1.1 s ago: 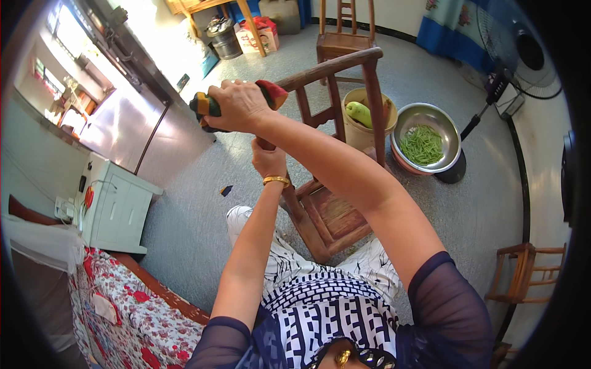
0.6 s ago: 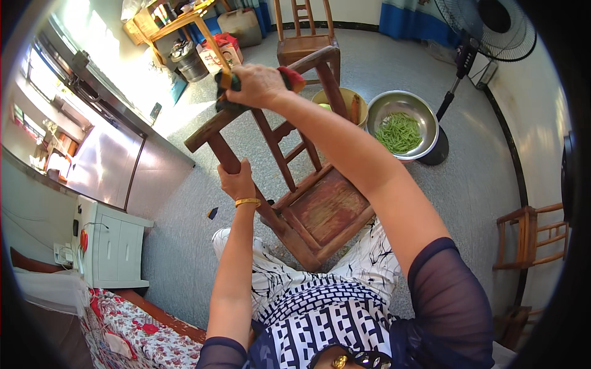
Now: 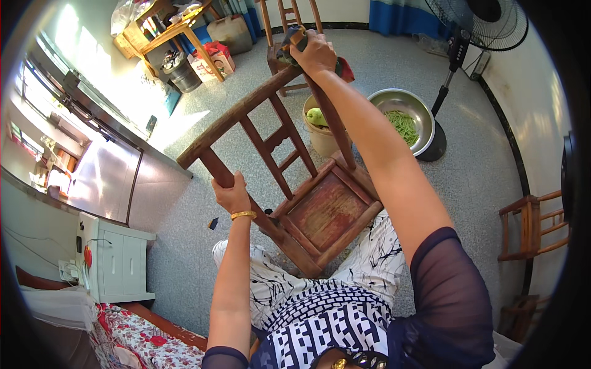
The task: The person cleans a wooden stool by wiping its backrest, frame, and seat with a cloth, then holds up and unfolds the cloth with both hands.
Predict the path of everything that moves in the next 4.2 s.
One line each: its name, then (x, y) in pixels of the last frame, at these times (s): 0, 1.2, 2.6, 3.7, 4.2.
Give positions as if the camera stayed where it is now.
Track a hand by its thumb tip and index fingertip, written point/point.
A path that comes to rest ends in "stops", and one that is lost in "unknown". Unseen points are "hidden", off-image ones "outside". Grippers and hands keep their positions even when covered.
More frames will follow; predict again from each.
multicolored striped cloth: (307, 52) (333, 124) (351, 148) (342, 142) (339, 116)
right hand: (288, 47)/(306, 35) (331, 131)/(346, 115) (340, 147)/(332, 138) (332, 149)/(328, 141) (337, 127)/(343, 111)

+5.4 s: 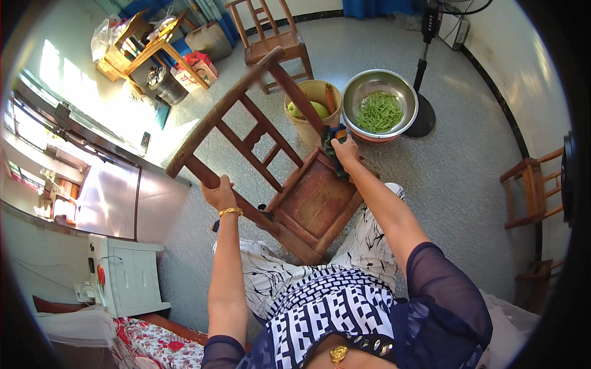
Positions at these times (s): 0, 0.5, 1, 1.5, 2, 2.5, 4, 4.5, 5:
multicolored striped cloth: (335, 144) (250, 103) (279, 140) (309, 173) (264, 125) (247, 146) (302, 210) (304, 191) (312, 201)
left hand: (222, 175)/(213, 174) (224, 174)/(214, 175) (224, 175)/(214, 176) (225, 175)/(215, 175) (220, 168)/(216, 173) (208, 174)/(216, 176) (265, 211)/(271, 207) (239, 200)/(243, 196) (280, 245)/(281, 234)
right hand: (332, 138)/(344, 134) (245, 107)/(259, 89) (277, 144)/(286, 131) (302, 180)/(304, 164) (259, 138)/(249, 117) (248, 151)/(249, 136) (327, 177)/(325, 179) (350, 138)/(347, 131) (339, 201)/(332, 192)

